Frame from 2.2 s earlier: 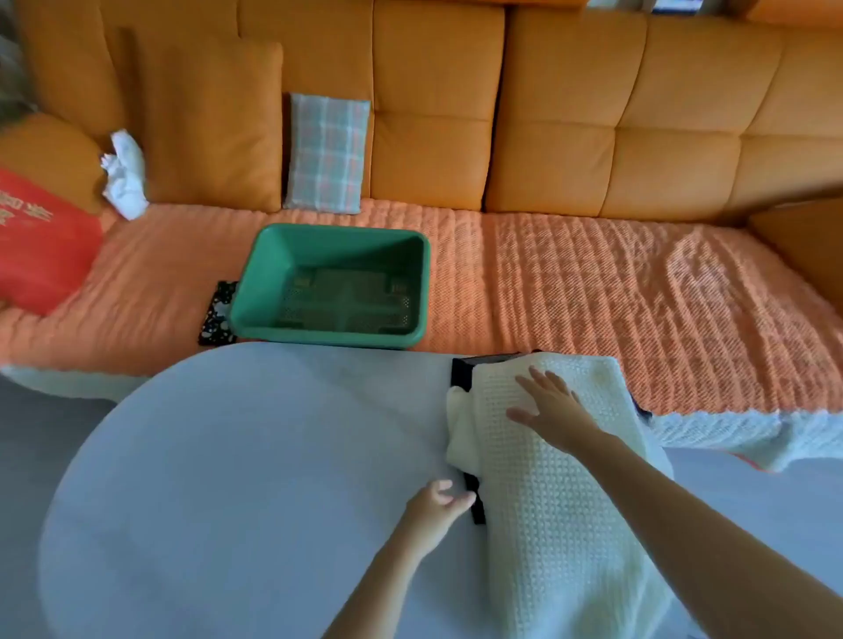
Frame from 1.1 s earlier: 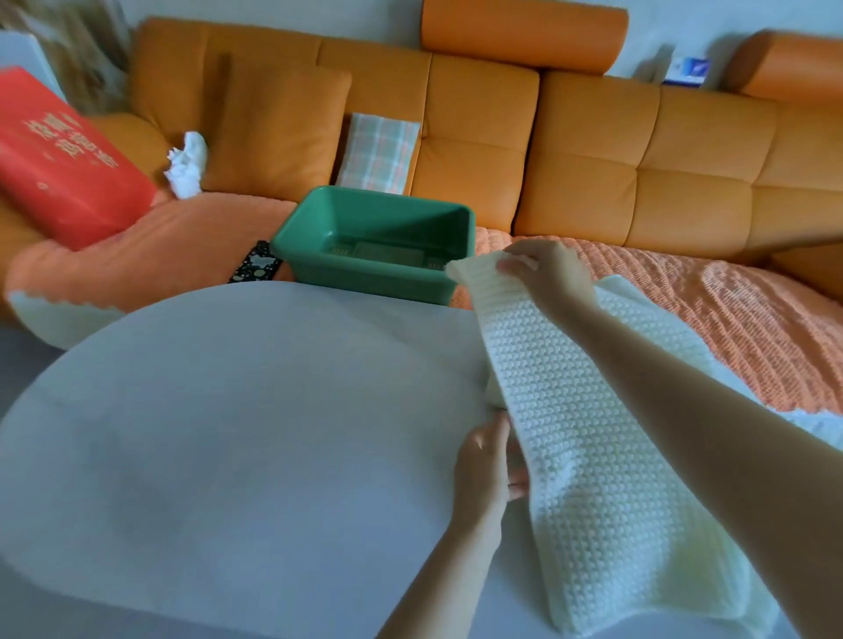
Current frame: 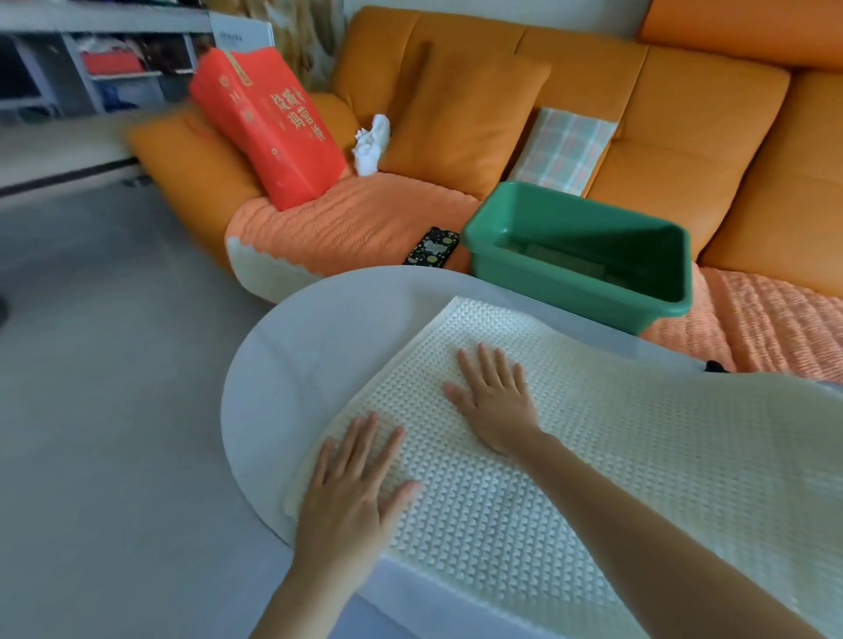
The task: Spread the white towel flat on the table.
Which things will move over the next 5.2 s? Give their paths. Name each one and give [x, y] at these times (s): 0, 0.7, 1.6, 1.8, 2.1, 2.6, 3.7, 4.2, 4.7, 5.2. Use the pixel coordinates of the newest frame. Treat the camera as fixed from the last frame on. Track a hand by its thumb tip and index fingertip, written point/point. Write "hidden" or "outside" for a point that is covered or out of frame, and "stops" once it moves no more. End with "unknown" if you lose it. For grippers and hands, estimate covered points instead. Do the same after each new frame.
white knitted towel: [606, 468] [447, 432] [427, 409] [457, 429] [499, 450] [535, 450] [560, 465] [559, 447] [583, 466] [616, 475]
left hand: [413, 474]/[396, 442] [340, 385]/[326, 351] [367, 371]/[343, 333] [388, 401]/[370, 392] [409, 388]/[393, 353] [573, 499]/[549, 480] [570, 493]/[548, 455] [573, 493]/[549, 453] [575, 479]/[550, 450] [725, 626]/[705, 546]
right hand: [447, 385]/[463, 345] [416, 298]/[431, 283] [410, 300]/[417, 280] [434, 358]/[442, 324] [473, 338]/[477, 307] [632, 386]/[664, 427] [592, 402]/[604, 394] [655, 317]/[648, 321] [657, 351]/[655, 352] outside

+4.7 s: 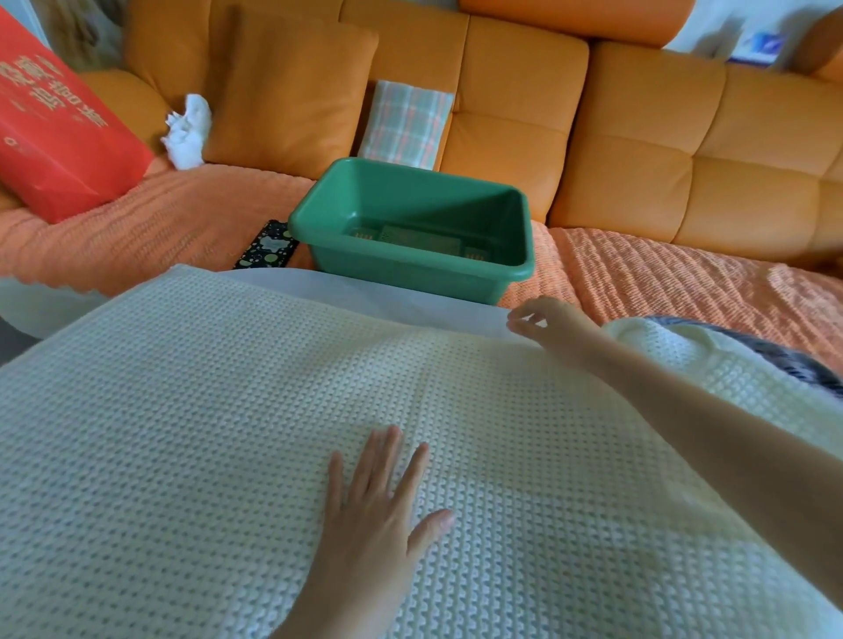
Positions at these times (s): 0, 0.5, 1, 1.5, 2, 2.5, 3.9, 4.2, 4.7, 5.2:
white knitted towel: [448, 468] [480, 466] [494, 464] [557, 501] [516, 502] [495, 535] [555, 547] [551, 561] [546, 535] [527, 524]
left hand: [437, 489]/[415, 457] [600, 607]/[574, 518] [658, 617]/[621, 538] outside [552, 530]/[566, 543] [755, 491]/[623, 418] outside/[719, 549] [746, 497]/[688, 453] [738, 551]/[676, 519] [693, 594]/[689, 550]
right hand: [508, 320]/[508, 321] [700, 281]/[708, 276] [756, 434]/[760, 389] outside outside [798, 429]/[776, 362] outside outside outside outside

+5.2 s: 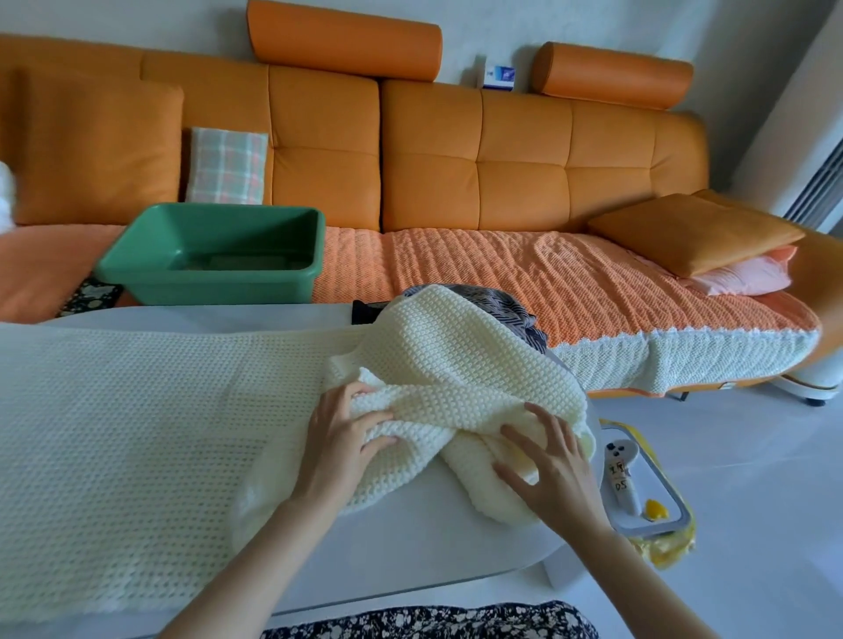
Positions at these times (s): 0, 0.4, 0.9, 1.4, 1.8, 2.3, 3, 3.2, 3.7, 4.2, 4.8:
white knitted towel: [283, 435] [281, 435] [299, 454] [305, 442] [341, 433] [333, 441] [326, 442] [344, 446] [364, 432] [370, 432] [362, 428]
left hand: [392, 445]/[388, 420] [386, 379]/[391, 361] [382, 453]/[382, 412] [389, 414]/[384, 381] [409, 424]/[400, 387] [412, 435]/[398, 399] [429, 440]/[403, 392] [403, 355]/[386, 320] [387, 312]/[374, 314] [520, 412]/[522, 375] [446, 335]/[445, 328]
right hand: [498, 466]/[505, 432] [630, 395]/[614, 389] [553, 444]/[548, 429] [429, 354]/[462, 317] [538, 292]/[548, 276] [406, 359]/[425, 307] [469, 292]/[471, 264] [435, 310]/[447, 300] [477, 309]/[479, 295] [579, 364]/[596, 375] [471, 375]/[460, 365]

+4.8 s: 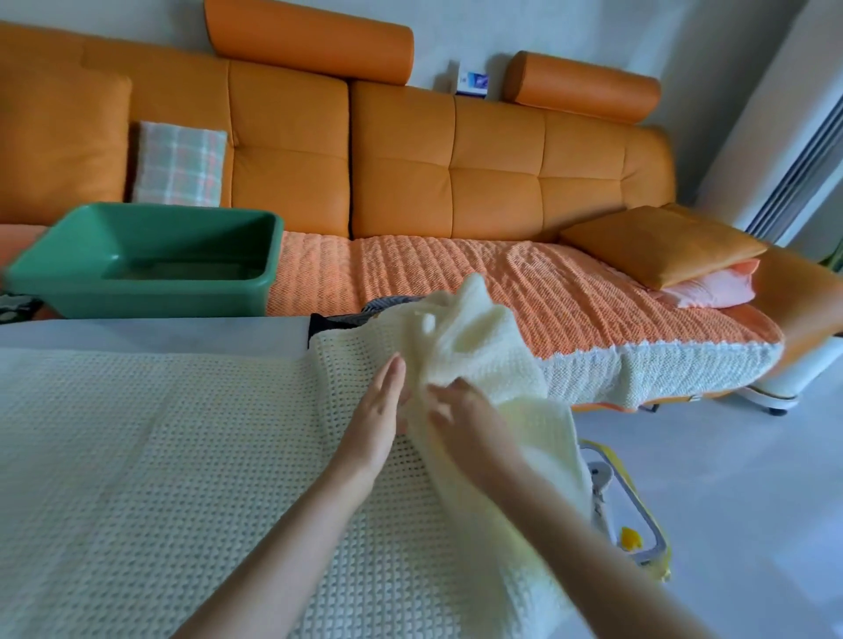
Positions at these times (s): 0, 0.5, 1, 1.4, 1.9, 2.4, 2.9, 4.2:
white knitted towel: [303, 468] [299, 474] [243, 501] [216, 496] [145, 516] [171, 514] [169, 520] [117, 518]
left hand: [402, 360]/[403, 349] [415, 388]/[417, 405] [269, 372]/[258, 410] [247, 428]/[238, 413] [332, 472]/[313, 445] [283, 451]/[274, 432] [458, 580]/[455, 492] [133, 510]/[136, 504]
right hand: [431, 403]/[420, 391] [533, 410]/[568, 387] [435, 425]/[435, 430] [465, 418]/[467, 420] [365, 501]/[327, 465] [451, 497]/[469, 496] [454, 514]/[482, 556] [300, 382]/[301, 359]

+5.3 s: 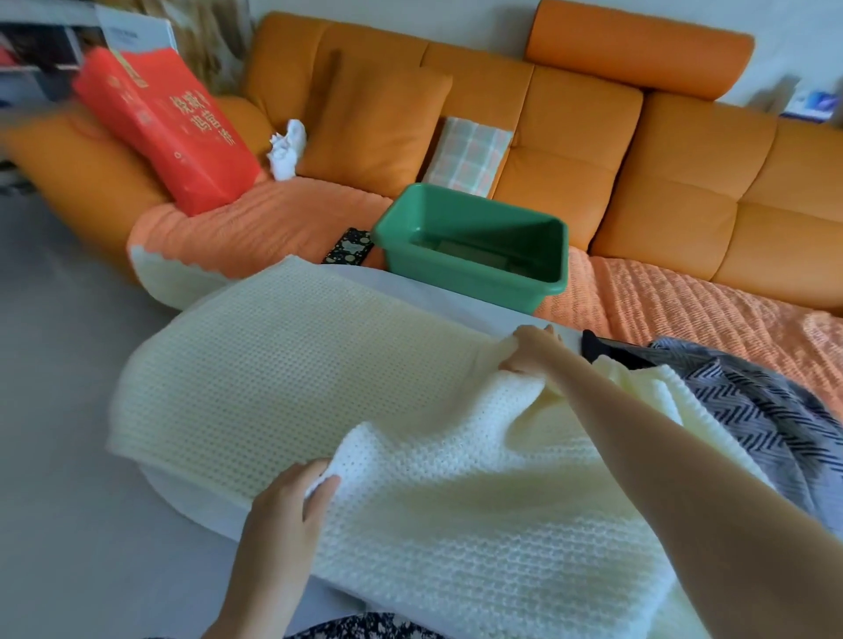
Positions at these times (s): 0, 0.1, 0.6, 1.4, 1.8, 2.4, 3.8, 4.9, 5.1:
white knitted towel: [415, 435] [413, 433] [363, 400] [280, 388] [291, 383] [306, 381] [323, 390] [352, 392] [353, 392]
left hand: [336, 476]/[331, 453] [336, 472]/[332, 452] [181, 365]/[186, 376] [74, 365]/[73, 365] [101, 375]/[91, 370] [115, 382]/[145, 392] [95, 371]/[81, 351] [368, 403]/[361, 391] [365, 396]/[359, 395]
right hand: [504, 366]/[519, 345] [510, 363]/[515, 353] [375, 255]/[381, 258] [306, 247]/[319, 250] [310, 256]/[325, 259] [259, 273]/[257, 271] [254, 272]/[255, 254] [414, 285]/[420, 287] [402, 288]/[408, 292]

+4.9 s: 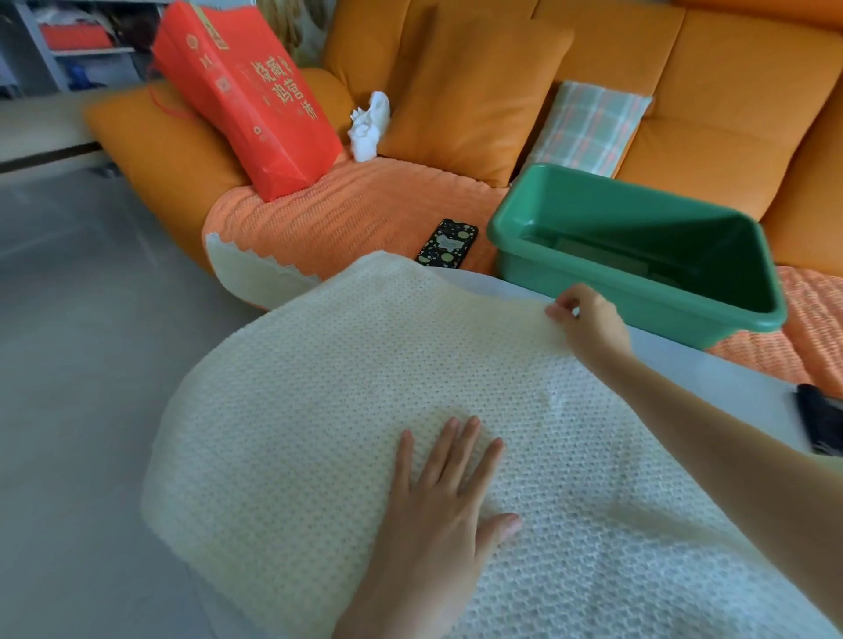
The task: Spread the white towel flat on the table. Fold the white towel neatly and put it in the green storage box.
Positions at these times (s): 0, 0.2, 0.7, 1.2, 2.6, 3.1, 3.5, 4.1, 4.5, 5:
white knitted towel: [468, 455] [466, 453] [469, 463] [666, 595] outside outside outside [698, 584] [641, 544] [602, 533]
left hand: [510, 497]/[484, 461] [505, 487]/[480, 464] [504, 492]/[481, 466] outside/[628, 591] outside outside outside outside/[772, 541] [782, 619]/[702, 560] [721, 567]/[632, 519]
right hand: [550, 304]/[556, 307] [530, 306]/[534, 311] [512, 310]/[523, 293] outside outside outside outside outside [834, 426]/[809, 409] [684, 383]/[696, 371]

